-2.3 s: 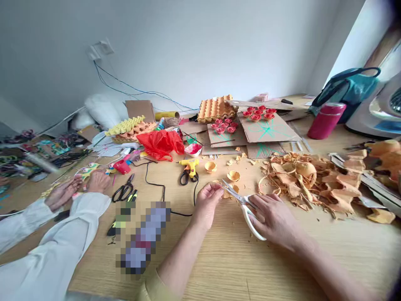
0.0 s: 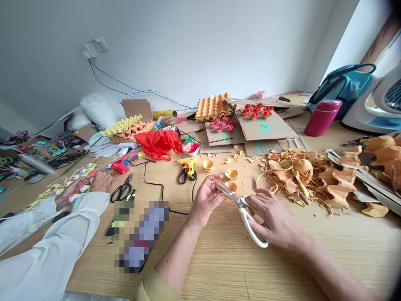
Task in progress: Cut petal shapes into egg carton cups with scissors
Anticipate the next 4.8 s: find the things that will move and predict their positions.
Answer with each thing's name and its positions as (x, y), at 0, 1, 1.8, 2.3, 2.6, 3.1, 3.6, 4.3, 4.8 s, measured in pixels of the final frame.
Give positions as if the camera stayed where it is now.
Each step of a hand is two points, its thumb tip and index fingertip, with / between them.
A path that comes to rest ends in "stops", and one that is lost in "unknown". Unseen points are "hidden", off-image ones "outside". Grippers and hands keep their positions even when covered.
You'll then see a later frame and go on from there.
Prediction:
white-handled scissors: (243, 206) (257, 190) (259, 188) (254, 191) (246, 203) (247, 203) (244, 206) stops
orange egg carton cup: (219, 190) (234, 207) (237, 196) (229, 190) (218, 183) (224, 187) (222, 187) (223, 189) (224, 189)
left hand: (229, 192)/(222, 178) (240, 206)/(234, 184) (240, 203)/(235, 182) (236, 196)/(228, 179) (221, 189)/(216, 173) (228, 192)/(221, 177) (228, 192)/(221, 178) (231, 194)/(225, 182) (231, 195)/(224, 181)
right hand: (243, 217)/(250, 217) (246, 205)/(247, 200) (245, 203)/(248, 195) (244, 206)/(247, 204) (250, 204)/(243, 221) (245, 208)/(247, 217) (239, 214)/(242, 220) stops

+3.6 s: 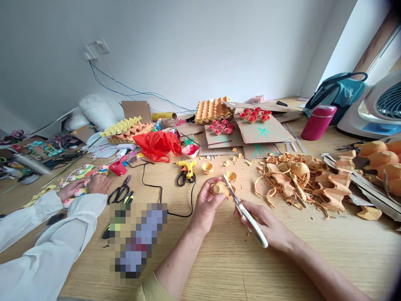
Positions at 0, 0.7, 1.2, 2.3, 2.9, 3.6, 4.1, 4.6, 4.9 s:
white-handled scissors: (242, 208) (243, 209) (243, 209) (243, 209) (260, 189) (252, 196) (256, 190) (244, 206) (243, 208)
orange egg carton cup: (221, 189) (222, 192) (222, 192) (217, 186) (232, 196) (238, 206) (238, 206) (224, 193) (223, 193)
left hand: (227, 194)/(220, 180) (230, 197)/(224, 185) (230, 197)/(223, 184) (224, 192)/(218, 180) (239, 204)/(233, 188) (240, 203)/(238, 192) (243, 207)/(239, 204) (226, 192)/(225, 189) (226, 193)/(226, 189)
right hand: (237, 217)/(241, 223) (239, 217)/(243, 223) (239, 217)/(240, 221) (238, 218)/(248, 225) (244, 206)/(247, 200) (242, 213)/(246, 207) (245, 204)/(248, 200) (239, 212)/(248, 223) (238, 215)/(248, 220)

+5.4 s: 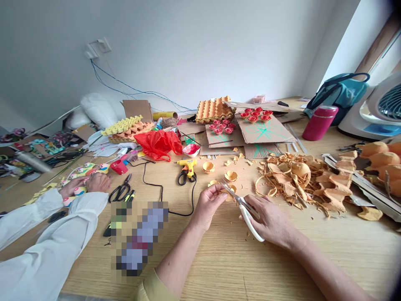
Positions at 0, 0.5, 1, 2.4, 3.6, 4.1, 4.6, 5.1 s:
white-handled scissors: (242, 206) (242, 206) (243, 207) (242, 208) (260, 188) (255, 192) (244, 207) (243, 208)
orange egg carton cup: (227, 195) (229, 198) (229, 198) (215, 197) (238, 200) (231, 194) (220, 187) (222, 188)
left hand: (229, 194)/(228, 190) (233, 197)/(233, 192) (233, 197)/(234, 193) (228, 198)/(228, 197) (245, 210)/(239, 189) (238, 201)/(231, 184) (227, 193)/(220, 178) (229, 193)/(221, 180)
right hand: (240, 213)/(248, 215) (240, 217)/(245, 213) (241, 219)/(246, 214) (243, 216)/(250, 219) (247, 203)/(249, 194) (243, 206)/(245, 202) (238, 213)/(244, 219) (239, 214)/(242, 221)

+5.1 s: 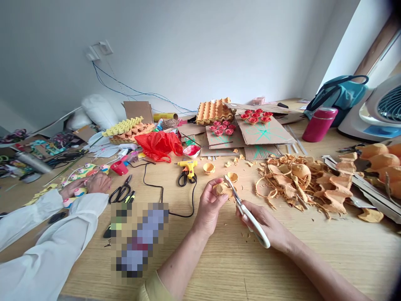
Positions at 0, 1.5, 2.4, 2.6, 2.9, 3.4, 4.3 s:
white-handled scissors: (244, 209) (245, 210) (260, 189) (263, 189) (265, 188) (268, 184) (237, 192)
orange egg carton cup: (222, 189) (220, 187) (233, 194) (237, 198) (240, 200) (214, 176) (212, 179)
left hand: (229, 195)/(222, 181) (226, 193)/(219, 180) (239, 202)/(231, 185) (246, 208)/(239, 189) (234, 198)/(236, 189) (212, 182)/(209, 181) (209, 187)/(211, 187)
right hand: (239, 215)/(242, 222) (239, 217)/(245, 223) (246, 205)/(247, 199) (247, 204)/(251, 197) (248, 202)/(253, 197) (253, 197)/(256, 189) (240, 201)/(241, 200)

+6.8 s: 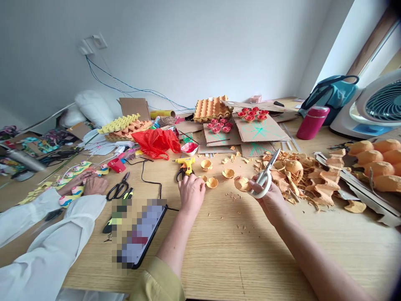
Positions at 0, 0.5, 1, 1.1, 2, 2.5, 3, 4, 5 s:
white-handled scissors: (264, 175) (264, 175) (262, 175) (262, 175) (256, 168) (256, 179) (244, 193) (245, 193) (243, 197)
orange egg carton cup: (212, 182) (213, 178) (204, 179) stops
orange egg carton cup: (242, 183) (242, 183) (240, 184) (240, 185) (237, 183) (230, 184) (229, 184) (228, 183) (232, 187)
left hand: (202, 184)/(204, 185) (211, 184)/(211, 185) (203, 184)/(205, 186) (204, 184)/(205, 185) (240, 184)/(235, 182) (232, 186)/(227, 185) (228, 184)/(226, 181) (228, 184)/(226, 182) (232, 186)/(233, 185)
right hand: (249, 182)/(253, 179) (249, 181)/(253, 179) (247, 183)/(251, 180) (246, 184)/(251, 180) (241, 183)/(247, 177) (248, 186)/(252, 189) (246, 199)/(254, 203) (246, 199)/(253, 204) (244, 202)/(246, 197)

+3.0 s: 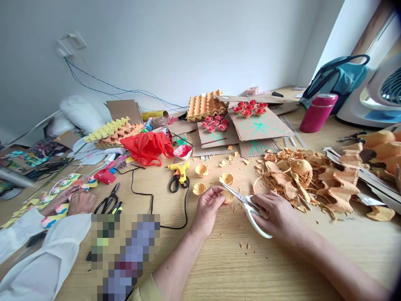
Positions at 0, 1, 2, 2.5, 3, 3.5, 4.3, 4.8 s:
white-handled scissors: (246, 204) (246, 204) (244, 208) (245, 209) (245, 211) (245, 211) (246, 207) (251, 195)
orange egg carton cup: (227, 196) (226, 195) (231, 200) (231, 201) (230, 200) (224, 198) (225, 202) (234, 217)
left hand: (226, 196)/(224, 191) (227, 196)/(224, 191) (231, 199)/(231, 196) (233, 200)/(234, 198) (232, 200)/(234, 200) (231, 202)/(230, 202) (228, 201)/(226, 199) (243, 218)/(238, 200)
right hand: (249, 211)/(258, 216) (248, 212)/(257, 217) (247, 216)/(248, 208) (246, 219)/(249, 213) (246, 220)/(254, 219) (246, 220)/(254, 219) (246, 212)/(255, 219) (242, 214)/(246, 210)

